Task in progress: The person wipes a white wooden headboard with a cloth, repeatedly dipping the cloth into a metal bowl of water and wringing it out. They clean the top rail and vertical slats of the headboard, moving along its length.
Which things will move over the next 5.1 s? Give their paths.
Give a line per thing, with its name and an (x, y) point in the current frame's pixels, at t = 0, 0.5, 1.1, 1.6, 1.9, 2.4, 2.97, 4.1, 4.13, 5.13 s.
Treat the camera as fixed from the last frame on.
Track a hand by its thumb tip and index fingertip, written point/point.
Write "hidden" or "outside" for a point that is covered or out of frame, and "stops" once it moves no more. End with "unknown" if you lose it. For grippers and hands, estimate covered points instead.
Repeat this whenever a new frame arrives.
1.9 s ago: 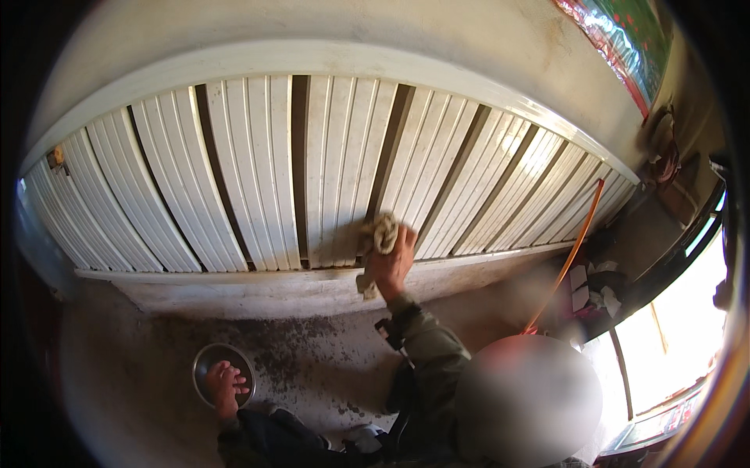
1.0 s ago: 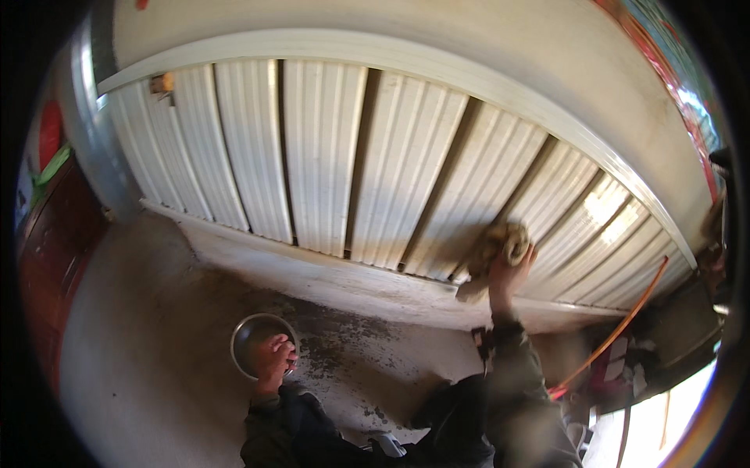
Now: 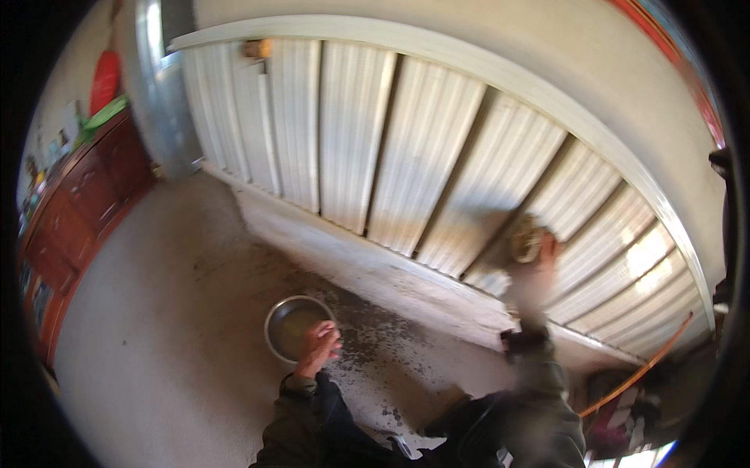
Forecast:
beige cleaning cloth: (521, 246) (499, 264) (569, 204) (559, 187) (523, 170) (484, 153) (509, 157) (494, 172) (488, 183) (485, 192)
right hand: (520, 253)/(535, 232) (507, 256)/(517, 251) (574, 193)/(586, 177) (570, 162)/(586, 159) (528, 147)/(558, 134) (478, 157)/(479, 119) (512, 161)/(526, 117) (492, 176)/(490, 135) (488, 182)/(485, 142) (493, 189)/(488, 155)

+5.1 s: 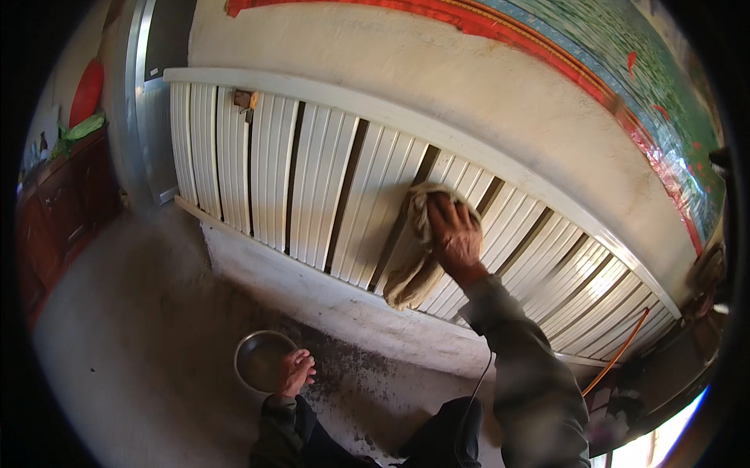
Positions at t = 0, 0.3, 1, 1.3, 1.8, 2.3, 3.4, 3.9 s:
beige cleaning cloth: (429, 229) (398, 296) (377, 313) (355, 278) (278, 355) (274, 366) (289, 367) (283, 373)
left hand: (311, 358)/(311, 356) (308, 362)/(305, 356) (376, 315)/(367, 300) (353, 276)/(341, 263) (278, 353)/(278, 346) (263, 378)/(254, 361) (286, 367)/(280, 360) (294, 384)/(293, 370)
right hand: (436, 227)/(431, 199) (400, 294)/(393, 278) (390, 316)/(382, 307) (428, 305)/(427, 295) (436, 355)/(432, 357) (418, 373)/(416, 376) (422, 380)/(420, 384) (423, 381)/(420, 384)

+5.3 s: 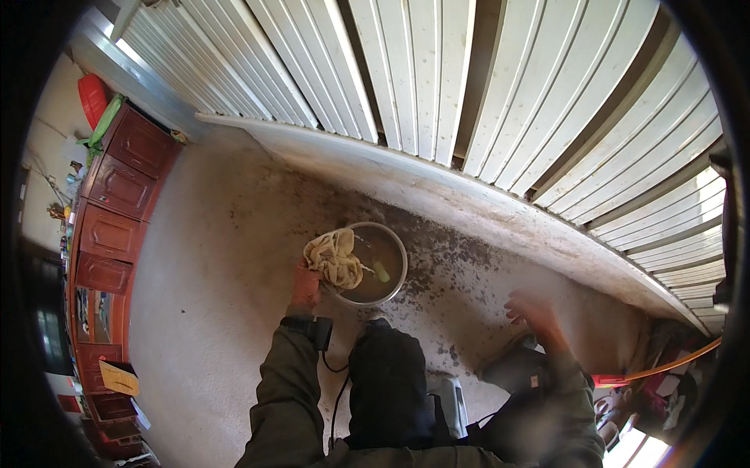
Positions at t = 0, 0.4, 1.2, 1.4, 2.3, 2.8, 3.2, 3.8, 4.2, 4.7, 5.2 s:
beige cleaning cloth: (334, 257) (305, 211) hidden (704, 160) (423, 64) (549, 201) (620, 254) (577, 254) (612, 267) (720, 291) (674, 297)
left hand: (325, 268)/(323, 251) (293, 223)/(292, 198) unknown
right hand: (515, 300)/(511, 296) (516, 302)/(512, 298) (569, 334)/(559, 324) (598, 330)/(585, 310) (454, 100)/(462, 81) (577, 235)/(570, 215) (649, 274)/(634, 257) (590, 255)/(579, 258) (629, 284)/(627, 272) unknown

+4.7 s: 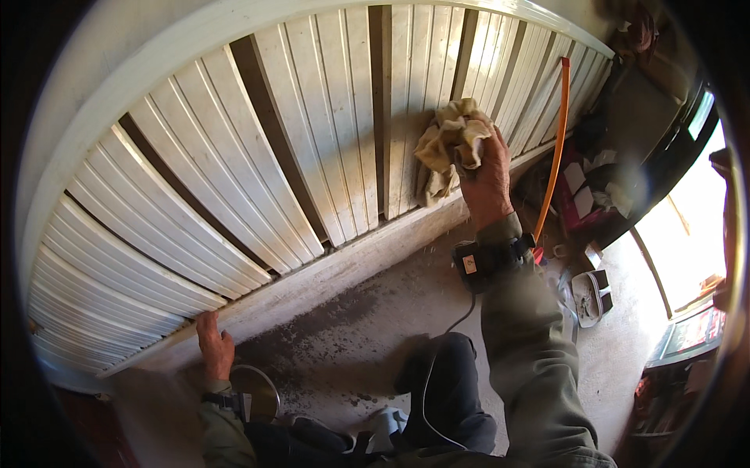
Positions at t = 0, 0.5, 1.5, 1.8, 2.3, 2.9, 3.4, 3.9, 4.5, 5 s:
beige cleaning cloth: (452, 143) (384, 231) (312, 256) (319, 246) (347, 264) (343, 269) (398, 246) (429, 80) (407, 169) (398, 54)
left hand: (223, 335)/(217, 315) (319, 296)/(305, 262) (286, 242)/(293, 230) (296, 243)/(298, 230) (319, 281)/(317, 265) (322, 279)/(312, 255) (293, 311)/(280, 279) (210, 374)/(209, 368) (215, 386)/(214, 386) (218, 388)/(219, 384)
right hand: (482, 119)/(471, 113) (398, 200)/(385, 192) (346, 300)/(345, 265) (321, 290)/(338, 250) (369, 248)/(368, 228) (377, 285)/(349, 267) (424, 238)/(410, 231) (454, 51)/(453, 60) (421, 158)/(435, 161) (410, 25)/(433, 35)

